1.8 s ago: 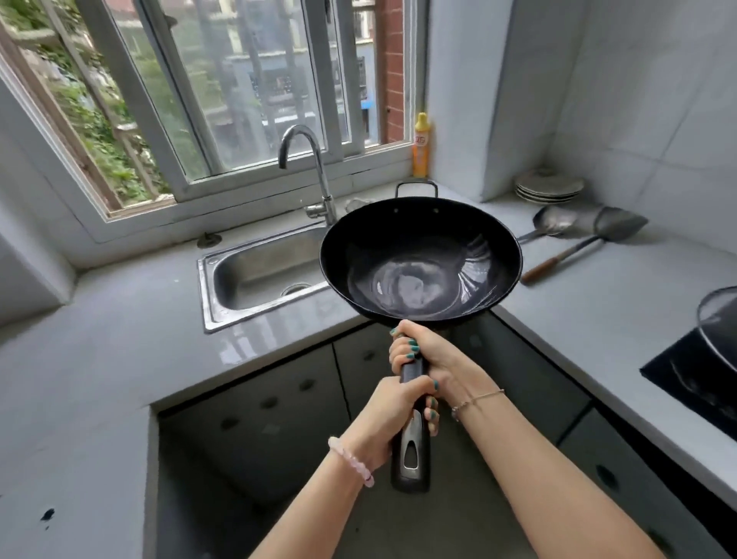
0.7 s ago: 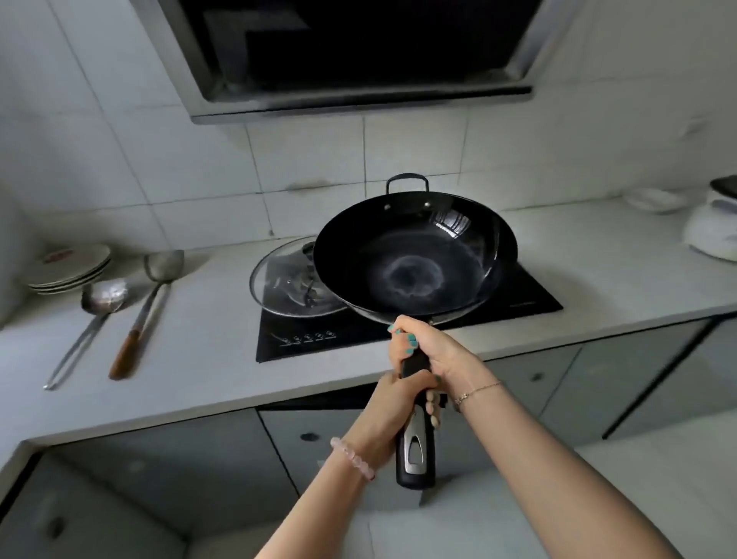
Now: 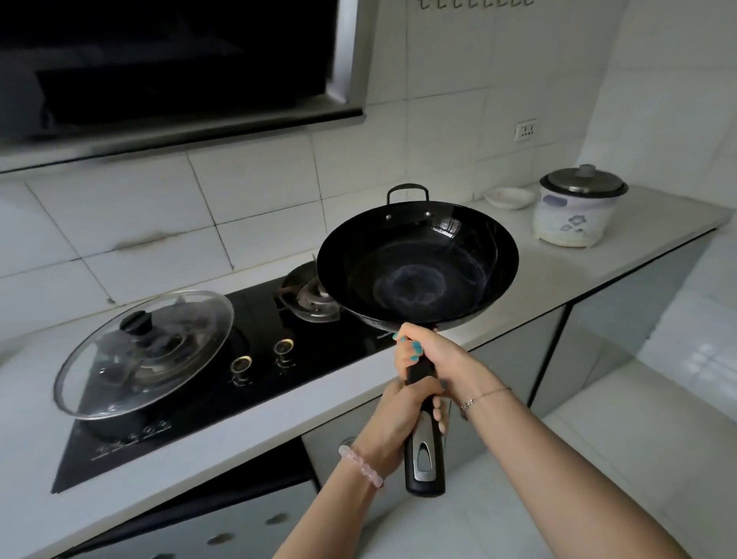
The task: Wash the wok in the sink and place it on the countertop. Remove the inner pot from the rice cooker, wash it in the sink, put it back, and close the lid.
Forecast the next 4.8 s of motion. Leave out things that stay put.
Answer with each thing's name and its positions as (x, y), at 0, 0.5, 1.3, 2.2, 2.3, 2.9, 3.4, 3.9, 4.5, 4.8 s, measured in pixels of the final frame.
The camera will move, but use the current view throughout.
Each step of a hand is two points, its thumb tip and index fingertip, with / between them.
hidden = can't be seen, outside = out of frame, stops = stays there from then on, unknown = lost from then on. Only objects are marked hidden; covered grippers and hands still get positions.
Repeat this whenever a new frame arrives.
black wok: (417, 267) (455, 245) (434, 230) (429, 237) (430, 237) (427, 237) (427, 237) (421, 238) stops
left hand: (443, 390)/(443, 397) (503, 315)/(504, 315) (471, 261)/(471, 260) (493, 265)/(494, 264) (492, 264)/(495, 264) (496, 266)/(497, 270) (497, 269)/(501, 277) (477, 266)/(481, 276) (502, 237)/(509, 236) (544, 208)/(542, 201)
right hand: (391, 339)/(416, 342) (448, 290)/(470, 289) (432, 255)/(447, 253) (451, 264)/(465, 259) (450, 264)/(465, 258) (450, 268)/(463, 263) (454, 260)/(458, 269) (471, 255)/(466, 265) (558, 224)/(555, 221) (628, 196)/(625, 191)

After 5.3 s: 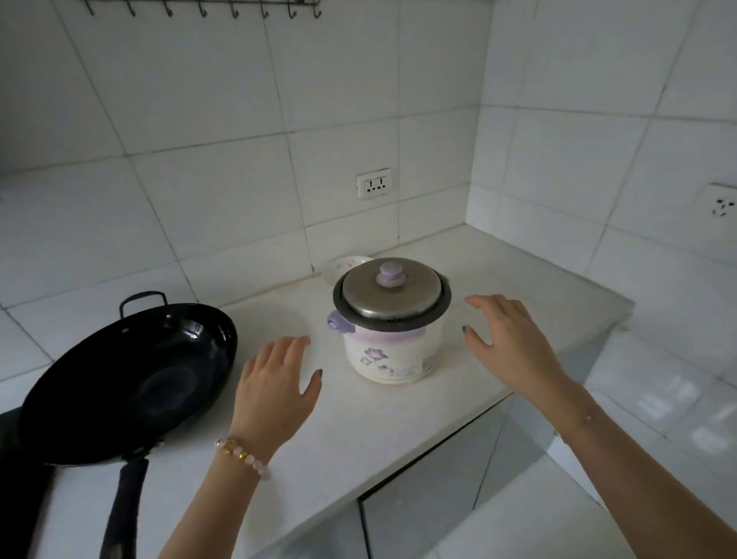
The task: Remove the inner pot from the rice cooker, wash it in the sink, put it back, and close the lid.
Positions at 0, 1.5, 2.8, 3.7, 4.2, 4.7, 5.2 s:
metal rice cooker lid with purple knob: (391, 287) (402, 253) (488, 313) (499, 301) stops
rice cooker inner pot: (391, 324) (391, 324) (391, 324) (391, 324) (392, 300) (384, 269) (353, 299)
left hand: (314, 374)/(303, 351) (361, 324)/(328, 310) (420, 315)/(390, 291) (362, 296)/(331, 287) (333, 293)/(333, 298) (343, 276)/(348, 266) (316, 308)/(315, 301)
right hand: (467, 331)/(469, 302) (389, 240)/(383, 231) (476, 302)/(478, 305) (428, 255)/(420, 250) (431, 259)/(430, 264) (426, 215)/(419, 223) (404, 230)/(394, 238)

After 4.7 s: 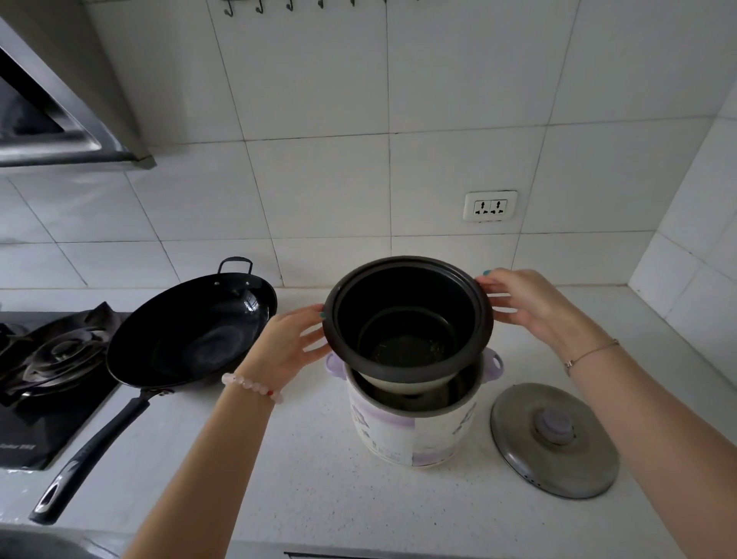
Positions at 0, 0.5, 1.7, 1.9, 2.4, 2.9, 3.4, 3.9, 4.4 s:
rice cooker inner pot: (408, 324) (343, 361) outside hidden outside outside outside outside outside
left hand: (328, 320)/(338, 310) (256, 350)/(264, 340) unknown
right hand: (483, 277)/(470, 284) (423, 291)/(408, 296) outside outside outside outside outside outside outside

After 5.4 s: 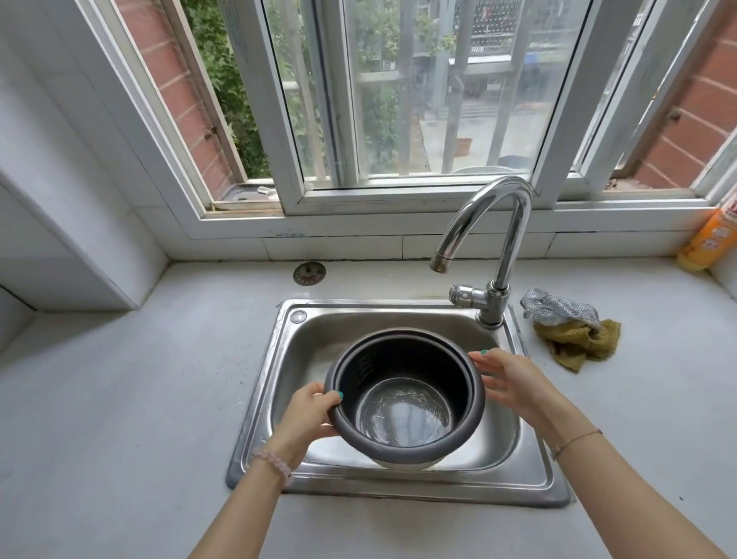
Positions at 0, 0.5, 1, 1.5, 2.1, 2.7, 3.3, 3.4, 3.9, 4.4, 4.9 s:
rice cooker inner pot: (404, 396) (407, 355) (385, 358) (397, 362) (409, 377) (408, 374) (403, 377) (402, 378) (408, 371) (404, 385) (403, 395)
chrome faucet handle: (464, 296) (464, 296) (459, 293) (462, 292) (462, 288) (456, 283) (457, 294) stops
left hand: (340, 397)/(338, 400) (347, 361)/(352, 361) (331, 374)/(337, 364) (342, 374)/(349, 362) (346, 381)/(355, 370) (345, 381)/(354, 370) (342, 382)/(352, 370) (342, 383)/(350, 371) (322, 368)/(342, 366) (339, 376)/(353, 371) (341, 390)/(355, 387)
right hand: (479, 356)/(465, 357) (482, 311)/(471, 312) (444, 295)/(447, 285) (450, 295)/(449, 284) (453, 290)/(457, 300) (443, 281)/(446, 289) (438, 342)/(445, 352) (441, 369)/(445, 372) (464, 382)/(464, 376) (464, 387)/(465, 384) (460, 393)/(457, 394)

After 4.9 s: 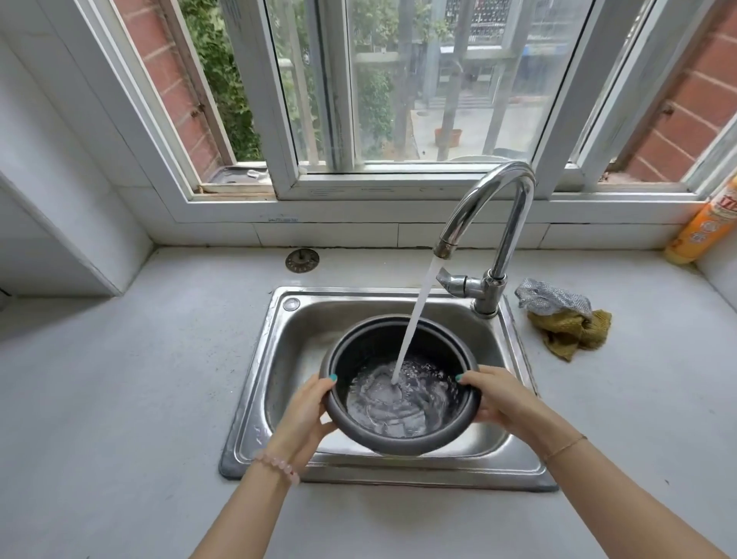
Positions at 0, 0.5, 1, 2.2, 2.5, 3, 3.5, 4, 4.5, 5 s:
rice cooker inner pot: (401, 384) (410, 374) (407, 383) (400, 386) (421, 358) (398, 348) (395, 386) (372, 378) (327, 366) (305, 337)
left hand: (338, 379)/(352, 376) (347, 367)/(364, 360) (344, 370)/(356, 364) (329, 365)/(335, 369) (370, 402)/(374, 397) (343, 351)/(347, 341) (337, 393)/(341, 390) (313, 353)/(314, 354) (309, 304)/(310, 301) (324, 276)/(333, 264)
right hand: (457, 382)/(454, 382) (469, 378)/(464, 374) (467, 385)/(463, 384) (464, 365)/(467, 374) (462, 312)/(473, 315) (457, 368)/(461, 363) (451, 376)/(454, 368) (429, 386)/(424, 384) (365, 429)/(360, 413) (281, 411)/(268, 406)

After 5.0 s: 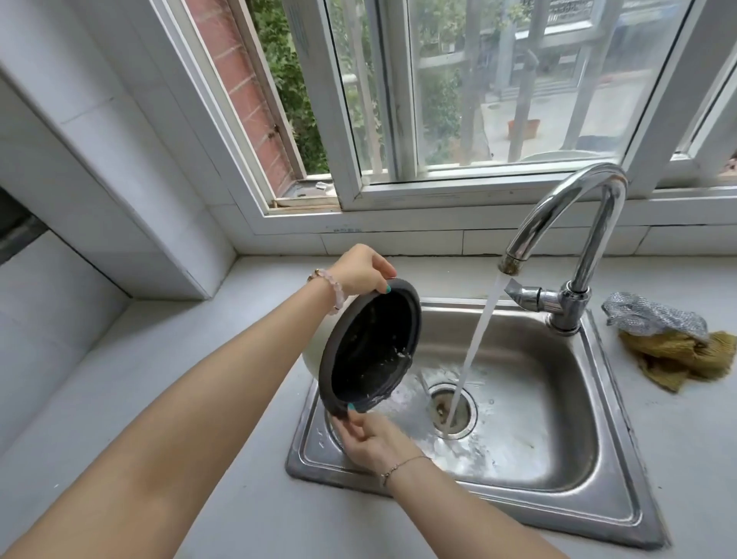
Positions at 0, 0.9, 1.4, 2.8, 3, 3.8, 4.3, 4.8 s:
rice cooker inner pot: (364, 348) (379, 373) (422, 365) (500, 384) (500, 390) (462, 378) (452, 385) (460, 398)
left hand: (383, 289)/(392, 276) (340, 330)/(341, 317) (356, 366)/(359, 366) (432, 393)/(442, 385) (429, 412)/(441, 401) (415, 438)/(422, 438) (388, 441)/(410, 439) (381, 425)/(395, 412)
right hand: (341, 419)/(329, 412) (409, 436)/(412, 420) (471, 399)/(471, 385) (563, 450)/(542, 428) (573, 444)/(560, 420) (510, 372)/(516, 361) (498, 394)/(515, 373) (514, 451)/(520, 429)

